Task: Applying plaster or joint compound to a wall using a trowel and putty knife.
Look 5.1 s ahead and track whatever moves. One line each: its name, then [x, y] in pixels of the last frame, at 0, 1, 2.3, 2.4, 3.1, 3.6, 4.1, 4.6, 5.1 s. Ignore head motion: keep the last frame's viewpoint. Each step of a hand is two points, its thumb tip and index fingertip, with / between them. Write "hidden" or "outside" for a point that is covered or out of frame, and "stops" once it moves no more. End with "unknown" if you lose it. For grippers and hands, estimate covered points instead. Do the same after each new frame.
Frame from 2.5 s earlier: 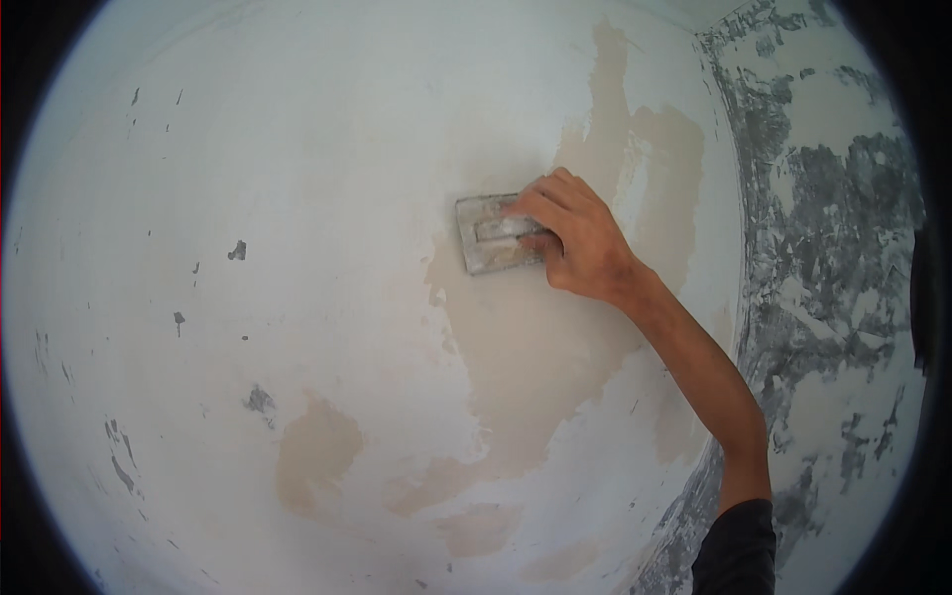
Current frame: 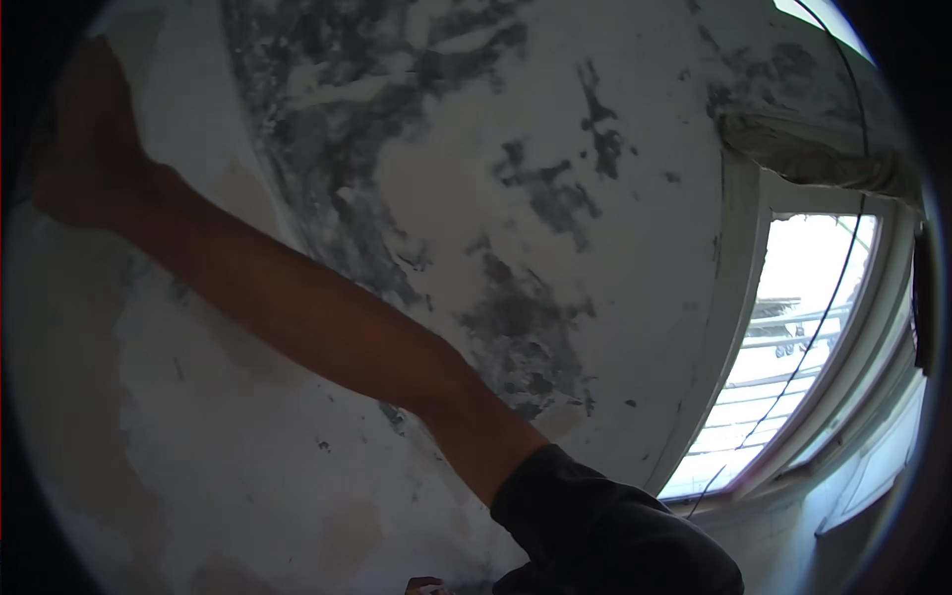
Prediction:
left hand: [419, 588]/[439, 581] outside outside outside outside outside outside outside outside

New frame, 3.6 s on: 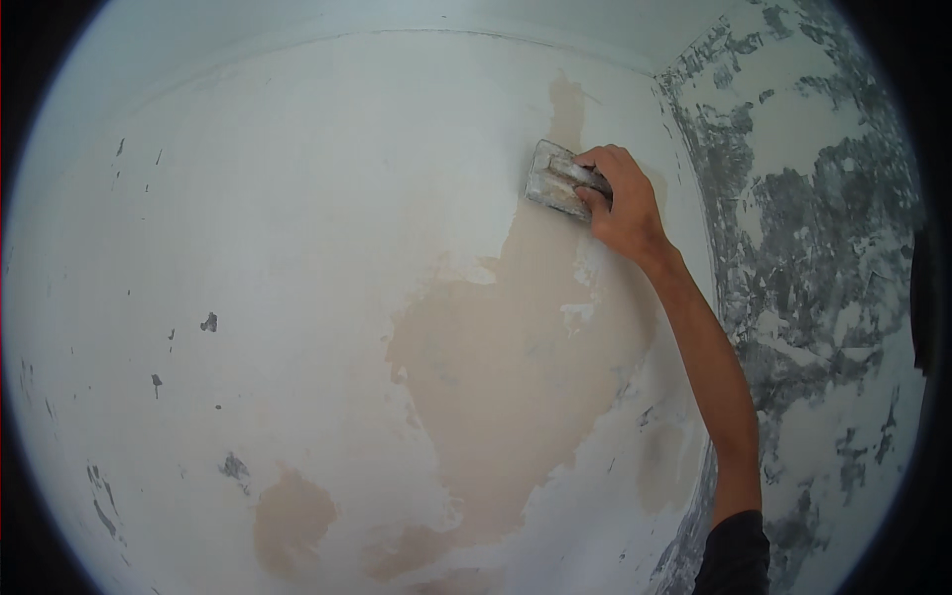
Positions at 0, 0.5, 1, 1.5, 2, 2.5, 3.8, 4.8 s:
rectangular metal plastering trowel: [567, 181] [557, 214] [543, 144] [495, 198] [533, 461] hidden hidden hidden
right hand: [586, 187]/[584, 159] [583, 218]/[578, 191] [568, 167]/[567, 136] [533, 200]/[521, 172] [569, 472]/[561, 442] unknown

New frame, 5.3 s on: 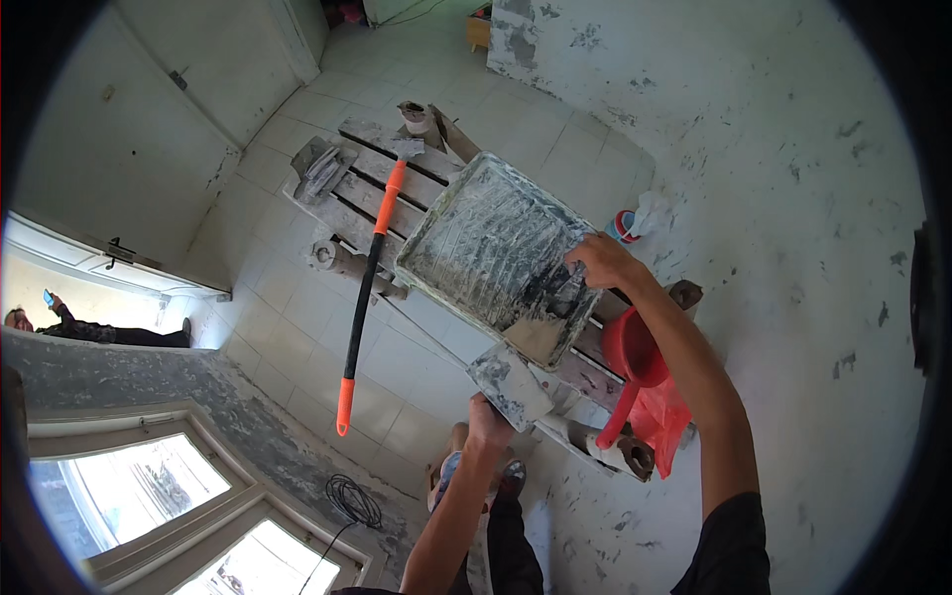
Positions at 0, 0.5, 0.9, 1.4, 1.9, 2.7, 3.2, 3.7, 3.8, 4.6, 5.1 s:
rectangular metal plastering trowel: [510, 387] [500, 383] [503, 344] [564, 352] [520, 350] [524, 371] [447, 416] [426, 527] [431, 541] hidden hidden
putty knife with blue handle: [571, 277] [545, 309] [592, 293] [652, 344] [678, 315] [675, 350] [615, 315] [632, 271] [632, 271] hidden hidden
left hand: [492, 378]/[510, 365] [481, 377]/[496, 364] [480, 341]/[496, 324] [537, 343]/[569, 328] [498, 335]/[531, 322] [500, 357]/[538, 344] [423, 394]/[463, 384] [396, 511]/[420, 507] [412, 516]/[438, 512] unknown
right hand: [588, 273]/[574, 270] [558, 307]/[548, 304] [612, 292]/[597, 280] [636, 353]/[643, 349] [648, 361]/[642, 336] [619, 391]/[618, 367] [616, 343]/[614, 326] [592, 298]/[583, 275] [605, 352]/[600, 327] unknown

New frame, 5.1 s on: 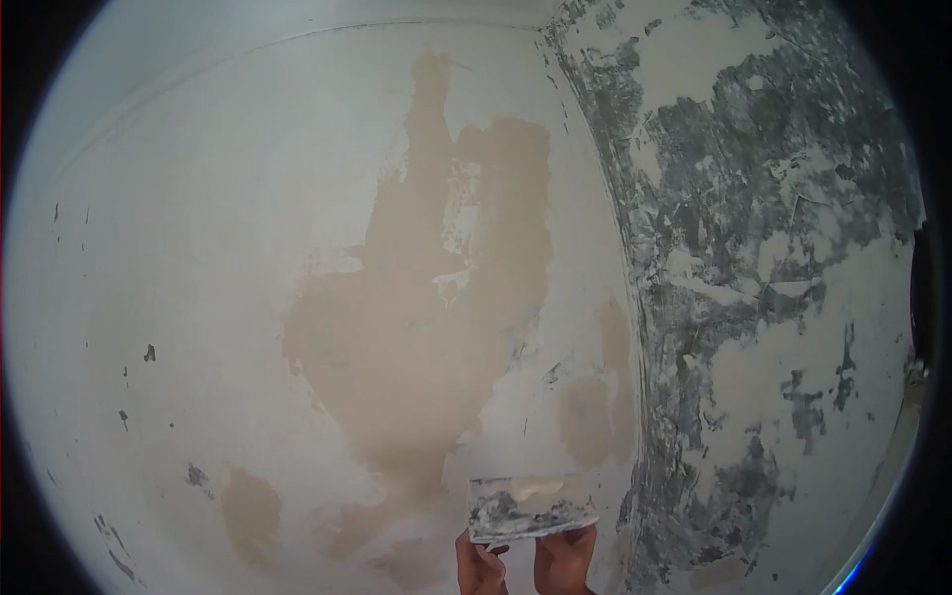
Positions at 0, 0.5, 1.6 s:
rectangular metal plastering trowel: [533, 506] [633, 102] [456, 17]
left hand: [489, 552]/[483, 528] [541, 577]/[548, 558] [534, 576]/[547, 571]
right hand: [547, 523]/[560, 493] [653, 110]/[642, 110] outside/[466, 9]

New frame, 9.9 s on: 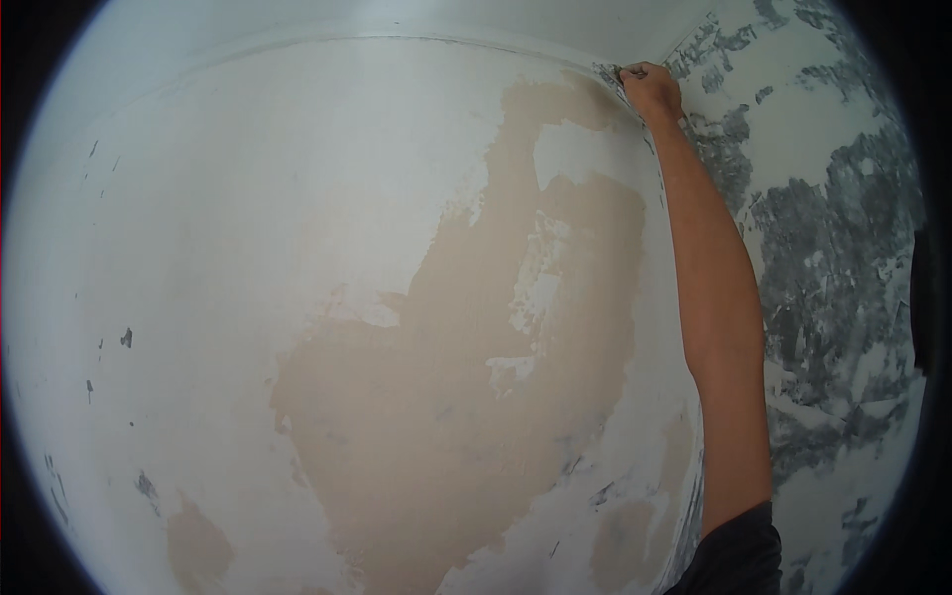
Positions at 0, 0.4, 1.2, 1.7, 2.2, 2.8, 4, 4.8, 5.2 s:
rectangular metal plastering trowel: [625, 86] [546, 87] [545, 74] [514, 111] [508, 142] [662, 130] [663, 132] hidden hidden
right hand: [622, 72]/[627, 71] [547, 68]/[556, 68] [535, 52]/[543, 49] [501, 90]/[509, 77] [511, 113]/[516, 102] [658, 109]/[669, 107] [690, 121]/[663, 111] unknown

